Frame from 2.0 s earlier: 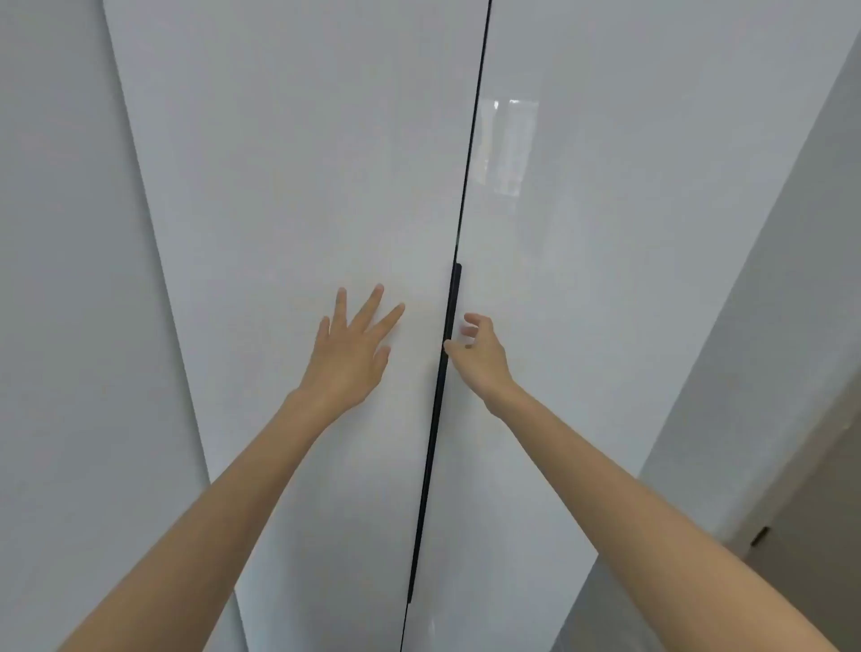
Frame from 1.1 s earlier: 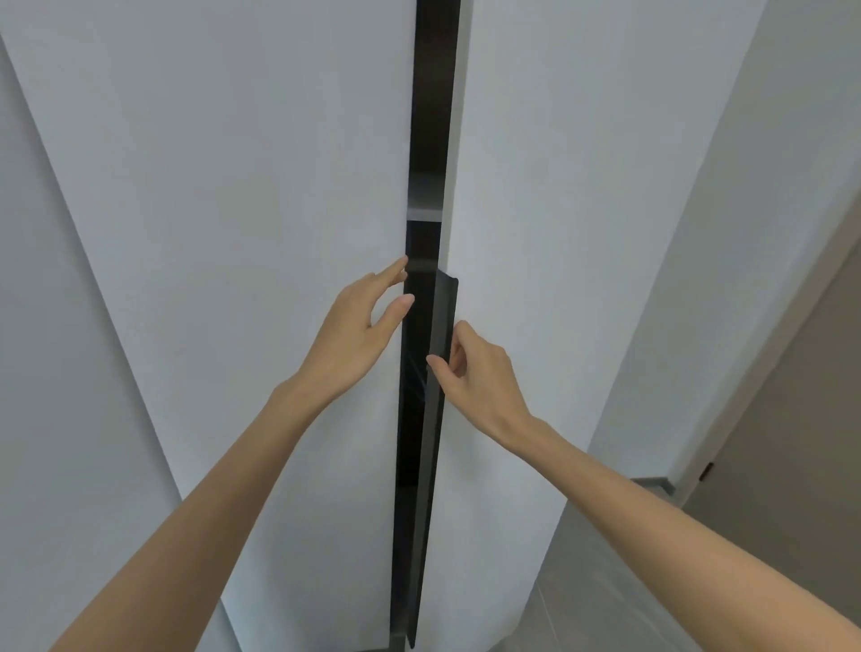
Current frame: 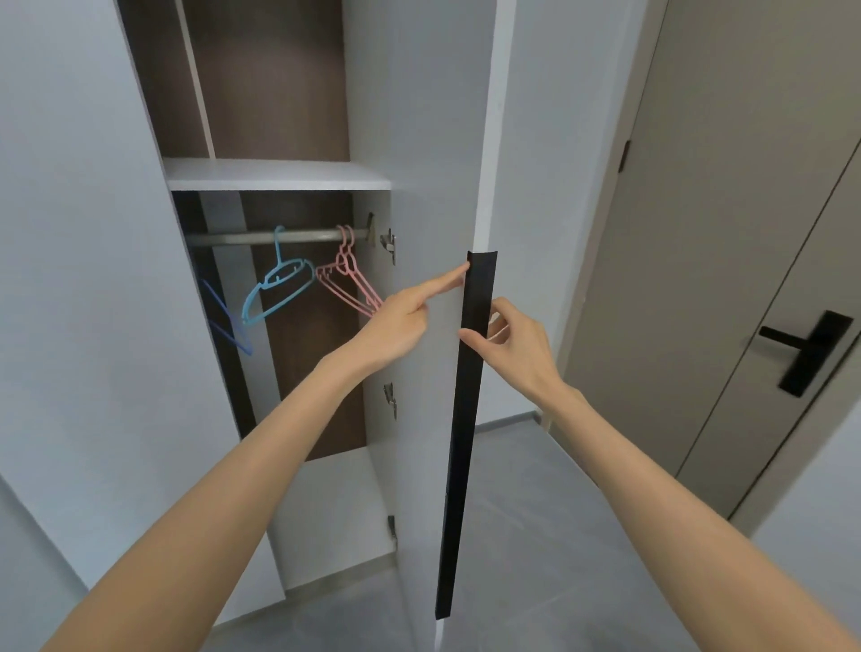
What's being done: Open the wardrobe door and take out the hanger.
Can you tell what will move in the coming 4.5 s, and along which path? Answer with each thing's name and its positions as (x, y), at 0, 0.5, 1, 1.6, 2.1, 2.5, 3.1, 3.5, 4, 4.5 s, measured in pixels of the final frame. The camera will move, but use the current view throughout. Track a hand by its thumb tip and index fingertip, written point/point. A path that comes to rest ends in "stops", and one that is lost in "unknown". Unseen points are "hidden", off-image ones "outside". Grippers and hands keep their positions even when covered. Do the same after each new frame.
white wardrobe door with black handle: (437, 329) (438, 337) (458, 311) stops
plain white wardrobe door: (108, 336) (108, 336) (108, 336) (108, 336) (84, 316) (65, 335) outside outside outside outside
left hand: (421, 305)/(459, 262) (402, 311)/(417, 265) (192, 303)/(197, 266) (67, 269)/(46, 226) (73, 290)/(32, 234) (72, 318)/outside (84, 358)/outside (24, 373)/outside outside outside
right hand: (459, 329)/(484, 324) (483, 323)/(499, 304) (320, 317)/(311, 298) (161, 259)/(189, 230) (170, 235)/(171, 232) (134, 225)/(139, 255) (58, 236)/(45, 271) outside outside outside

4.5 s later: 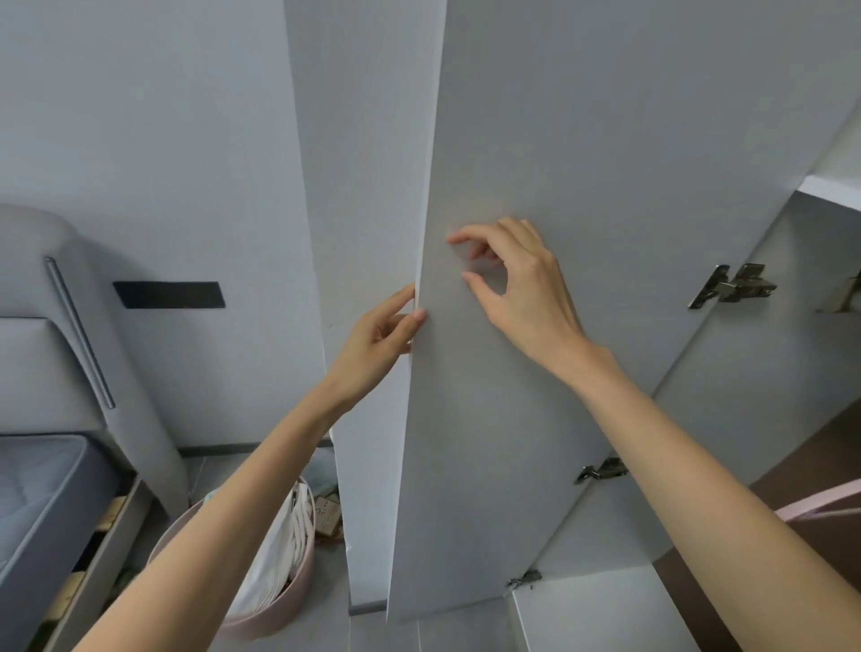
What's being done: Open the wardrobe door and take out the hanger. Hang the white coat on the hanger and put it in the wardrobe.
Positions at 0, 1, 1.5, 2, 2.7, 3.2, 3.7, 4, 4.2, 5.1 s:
plain white wardrobe door: (552, 329) (468, 546) stops
pale pink plastic hanger: (823, 503) (823, 503) (823, 503) outside outside (804, 385) (433, 578) (241, 602) (163, 556) (10, 629)
left hand: (424, 309)/(440, 278) (600, 351)/(620, 329) outside outside outside (735, 408)/(756, 418) (471, 498)/(485, 513) (318, 517)/(332, 529) (243, 501)/(261, 512) (118, 593)/(146, 592)
right hand: (472, 272)/(457, 238) (721, 397)/(724, 373) outside outside outside (841, 412)/(821, 401) (558, 483)/(555, 495) (403, 519)/(402, 544) (328, 509)/(325, 528) (207, 600)/(187, 597)

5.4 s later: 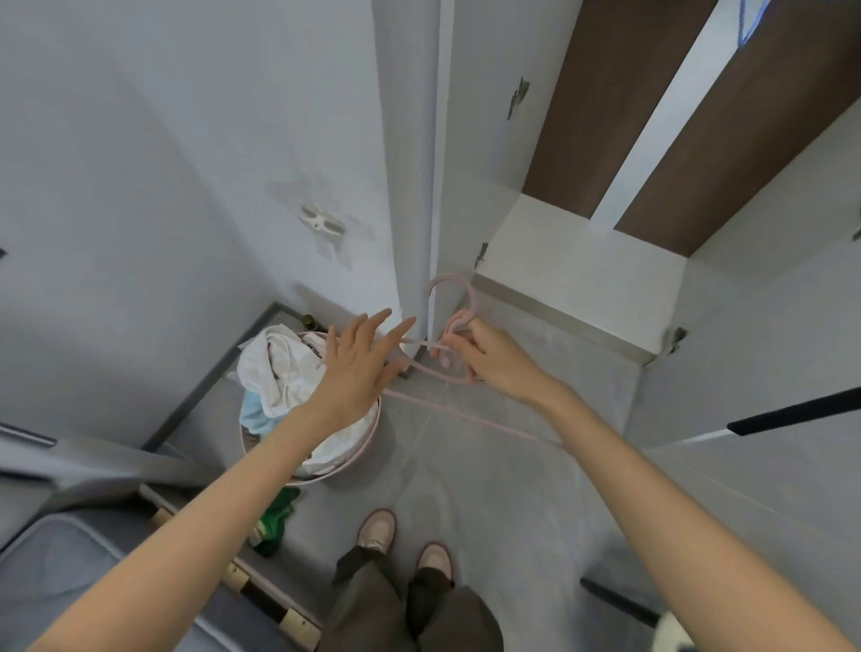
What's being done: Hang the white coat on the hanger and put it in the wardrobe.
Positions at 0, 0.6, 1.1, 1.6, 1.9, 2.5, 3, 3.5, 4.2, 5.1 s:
pale pink plastic hanger: (451, 376) (407, 414) (383, 429) (367, 424) (335, 385) (334, 366) (349, 327) (346, 411) (221, 470) (710, 367)
white hooded coat with red stripes: (296, 383) (296, 383) (309, 403) (295, 412) (303, 407) (297, 402) (283, 415) (294, 537) (181, 612) (349, 547)
left hand: (398, 354)/(405, 316) (340, 386)/(334, 370) (323, 428)/(302, 415) (324, 457)/(318, 450) (277, 408)/(254, 392) (263, 383)/(264, 384) (231, 338)/(234, 334) (244, 395)/(237, 392) (61, 452)/(105, 463) (404, 378)/(390, 374)
right hand: (447, 335)/(445, 341) (414, 395)/(412, 405) (390, 411)/(384, 416) (374, 409)/(367, 412) (343, 399)/(342, 384) (339, 394)/(341, 374) (355, 358)/(357, 339) (366, 445)/(355, 430) (201, 501)/(211, 457) (523, 392)/(575, 372)

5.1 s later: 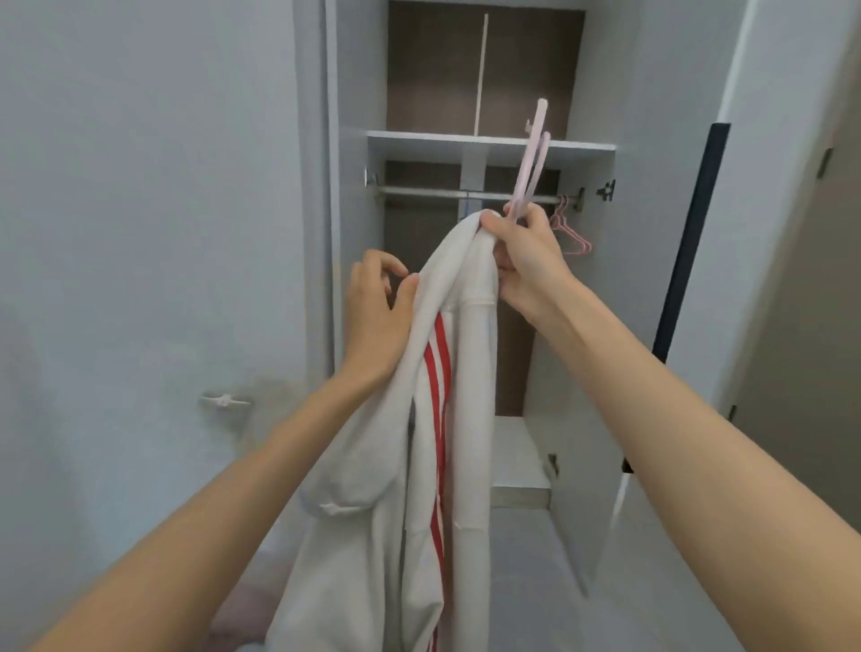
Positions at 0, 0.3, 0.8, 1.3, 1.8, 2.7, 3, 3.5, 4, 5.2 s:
pale pink plastic hanger: (527, 175) (677, 125) outside hidden hidden hidden hidden hidden hidden hidden
white hooded coat with red stripes: (410, 457) (561, 398) outside outside hidden hidden hidden hidden hidden hidden
left hand: (413, 275)/(404, 275) (554, 263)/(558, 268) outside unknown
right hand: (479, 217)/(493, 207) (624, 184)/(638, 173) outside unknown

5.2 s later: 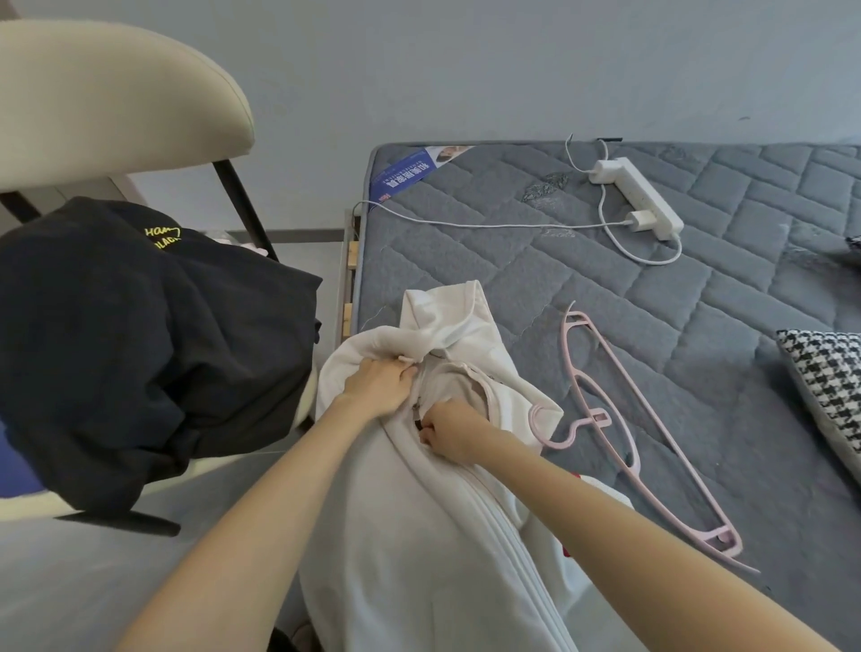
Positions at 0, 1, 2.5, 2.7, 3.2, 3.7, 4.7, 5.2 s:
pale pink plastic hanger: (632, 437) (632, 437) (646, 426) (622, 398) (539, 334) (503, 402) (499, 400) (535, 388)
white hooded coat with red stripes: (430, 511) (465, 541) (488, 538) (494, 547) (489, 574) (476, 564) (466, 571) (478, 596)
left hand: (408, 365)/(405, 375) (312, 353)/(308, 375) (405, 322)/(414, 340) (370, 263)/(396, 297) (271, 341)/(290, 350) (329, 426)/(322, 376) (382, 268)/(405, 274) (419, 345)/(395, 279)
right hand: (429, 427)/(439, 445) (484, 445)/(474, 455) (599, 448)/(593, 421) (616, 425)/(609, 401) (568, 341)/(543, 309) (508, 341)/(505, 361) (453, 332)/(471, 367) (512, 316)/(515, 357)

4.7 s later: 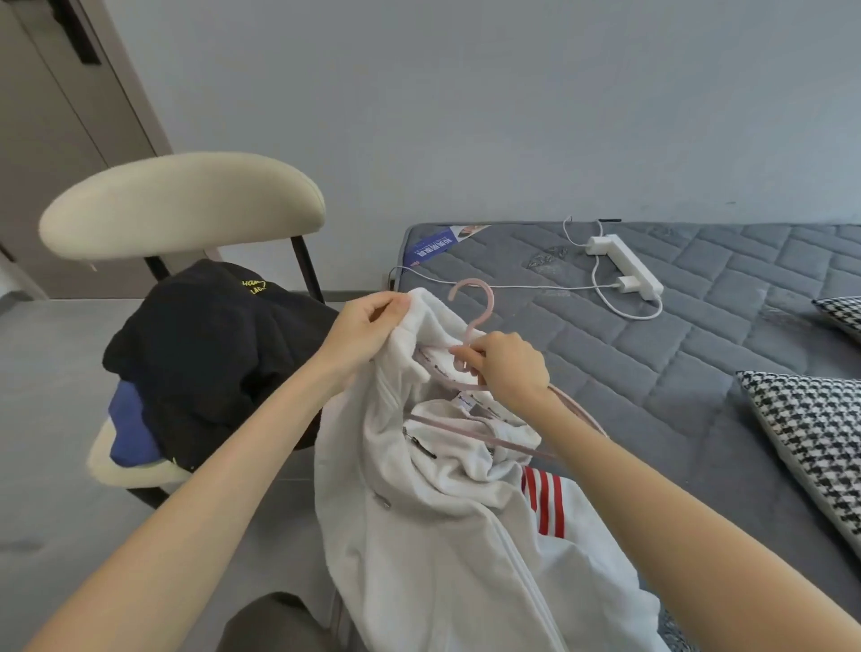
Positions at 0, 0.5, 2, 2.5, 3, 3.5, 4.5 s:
pale pink plastic hanger: (484, 397) (503, 379) (7, 225) hidden hidden hidden hidden
white hooded coat with red stripes: (451, 497) (458, 515) (190, 526) outside outside outside hidden
left hand: (405, 296)/(419, 300) (424, 341)/(413, 303) outside unknown
right hand: (452, 345)/(464, 372) (483, 326)/(488, 355) (318, 250)/(311, 268) outside outside unknown

